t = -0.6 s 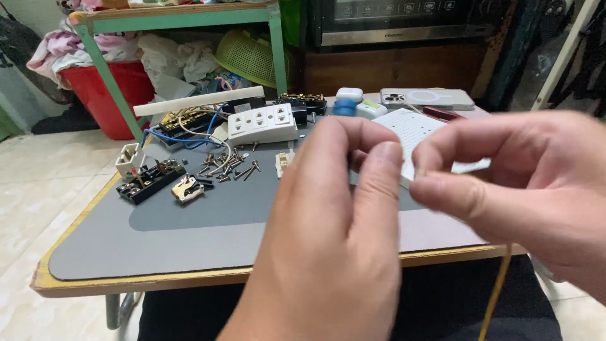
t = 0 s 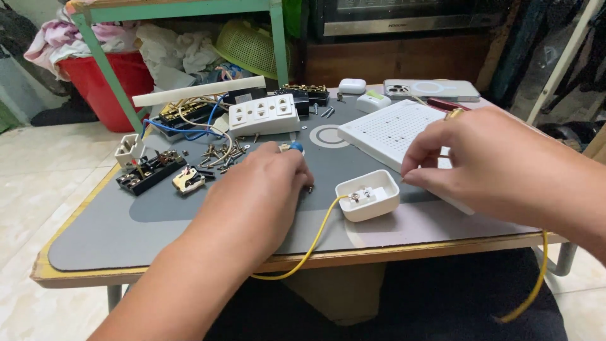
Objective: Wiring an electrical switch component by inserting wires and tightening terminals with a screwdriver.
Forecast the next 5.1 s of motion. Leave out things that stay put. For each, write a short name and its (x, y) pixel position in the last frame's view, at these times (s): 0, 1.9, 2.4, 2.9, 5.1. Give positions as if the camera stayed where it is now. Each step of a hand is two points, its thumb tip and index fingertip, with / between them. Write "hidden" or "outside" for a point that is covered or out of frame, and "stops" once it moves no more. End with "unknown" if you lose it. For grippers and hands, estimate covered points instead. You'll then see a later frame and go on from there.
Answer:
white switch box with attached yellow lead: (367, 195) (367, 195) (367, 195) (367, 195) (430, 120)
loose yellow wire with stripped ends: (543, 260) hidden (406, 157) (396, 167) hidden
black and blue screwdriver: (294, 150) hidden (207, 227) stops
left hand: (303, 176)/(298, 189) (351, 112)/(334, 147) (367, 152)/(364, 185) (377, 155)/(355, 178) (399, 161)/(358, 79)

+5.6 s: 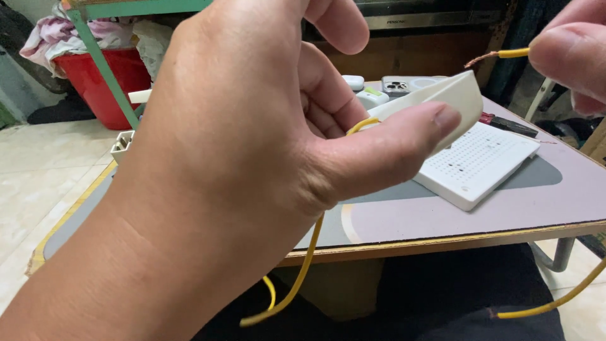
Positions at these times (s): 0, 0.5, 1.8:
white switch box with attached yellow lead: (437, 106) (366, 147) (367, 177)
loose yellow wire with stripped ends: hidden (540, 264) (512, 305)
left hand: (401, 125)/(336, 64) (392, 167)/(345, 115) (383, 193)/(347, 147)

